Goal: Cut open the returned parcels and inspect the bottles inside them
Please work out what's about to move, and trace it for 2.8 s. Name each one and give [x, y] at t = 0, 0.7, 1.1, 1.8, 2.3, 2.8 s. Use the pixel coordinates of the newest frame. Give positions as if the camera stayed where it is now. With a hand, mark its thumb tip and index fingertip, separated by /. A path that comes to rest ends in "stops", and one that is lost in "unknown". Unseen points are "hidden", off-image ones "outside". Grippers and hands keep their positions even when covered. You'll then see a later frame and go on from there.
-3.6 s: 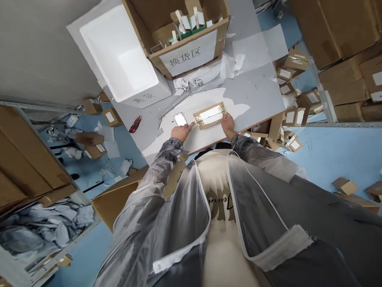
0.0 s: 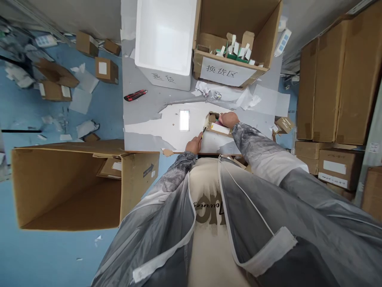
small cardboard parcel: [218, 124] [213, 133] [208, 133] [201, 132] stops
yellow and black utility knife: [202, 133] [162, 130] [165, 133] stops
left hand: [200, 140]/[200, 132] [166, 131]/[158, 128] [207, 139]/[201, 127] [195, 139]/[194, 126] [193, 134]/[190, 125] [193, 131]/[192, 121]
right hand: [219, 117]/[222, 117] [224, 125]/[224, 129] [215, 134]/[217, 128] [208, 137]/[212, 130] [200, 139]/[207, 129] [205, 133]/[205, 132]

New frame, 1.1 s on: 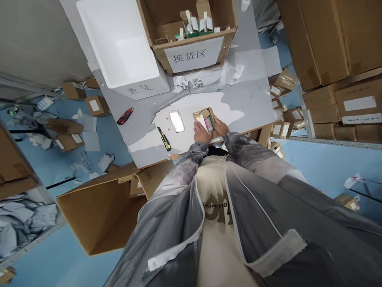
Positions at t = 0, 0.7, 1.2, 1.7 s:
small cardboard parcel: [205, 124] [199, 125] stops
left hand: [207, 130]/[196, 120] [195, 134]/[190, 122] [191, 130]/[185, 123] [191, 127]/[186, 118]
right hand: [213, 122]/[213, 115] [207, 127]/[208, 119] [200, 132]/[204, 120] [203, 125]/[204, 124]

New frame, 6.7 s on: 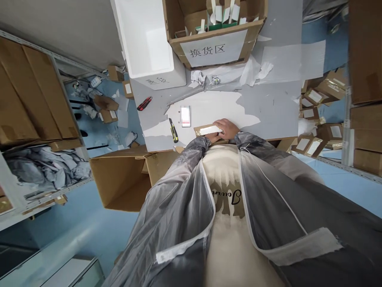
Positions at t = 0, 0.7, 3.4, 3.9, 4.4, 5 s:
green and white product box: [217, 135] [213, 133] hidden hidden [216, 129] [204, 110]
right hand: [219, 134]/[212, 123] [213, 124]/[212, 120] [221, 124]/[219, 116] [215, 131]/[211, 126] [212, 138]/[213, 120] [214, 140]/[215, 129]

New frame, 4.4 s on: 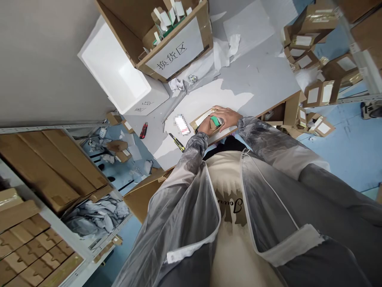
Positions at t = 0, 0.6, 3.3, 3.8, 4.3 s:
small cardboard parcel: [209, 125] [210, 132] [231, 82] stops
green and white product box: [215, 122] [196, 109] [201, 119] [182, 129] [207, 124]
pink bottle: hidden hidden hidden [226, 119] [219, 128]
left hand: [209, 114]/[211, 119] [194, 104]/[179, 101] [208, 124]/[194, 117] [169, 131]/[179, 131] [206, 117]/[206, 117]
right hand: [215, 132]/[209, 115] [219, 133]/[215, 122] [207, 106]/[205, 114] [220, 101]/[221, 105] [205, 114]/[208, 120]

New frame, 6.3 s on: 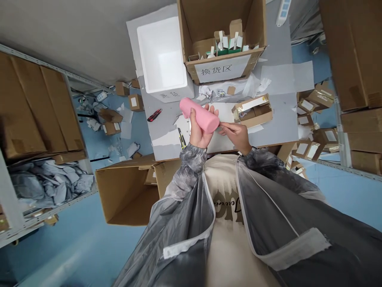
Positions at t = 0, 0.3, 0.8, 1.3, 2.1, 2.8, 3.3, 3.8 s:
green and white product box: [214, 122] [214, 122] [213, 123] [215, 125] [208, 126] [206, 129] [209, 128] [202, 55]
pink bottle: [199, 115] [197, 119] [181, 125] [202, 125] [212, 134] [207, 129] [210, 128] [200, 46]
left hand: [199, 108]/[210, 105] [192, 110]/[207, 111] [182, 124]/[187, 113] [212, 125]/[206, 119] [215, 135]/[213, 127] [216, 135]/[202, 117] [213, 133]/[205, 121] [202, 47]/[192, 41]
right hand: [220, 125]/[217, 123] [214, 123]/[221, 116] [216, 122]/[214, 119] [216, 120]/[215, 126] [217, 121]/[217, 126] [213, 120]/[209, 129] [214, 127]/[213, 120] [212, 52]/[208, 42]

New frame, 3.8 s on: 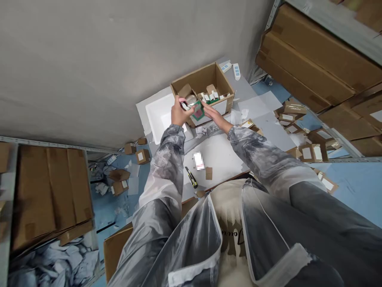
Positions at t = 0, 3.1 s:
left hand: [194, 104]/[187, 103] [237, 154]/[238, 155]

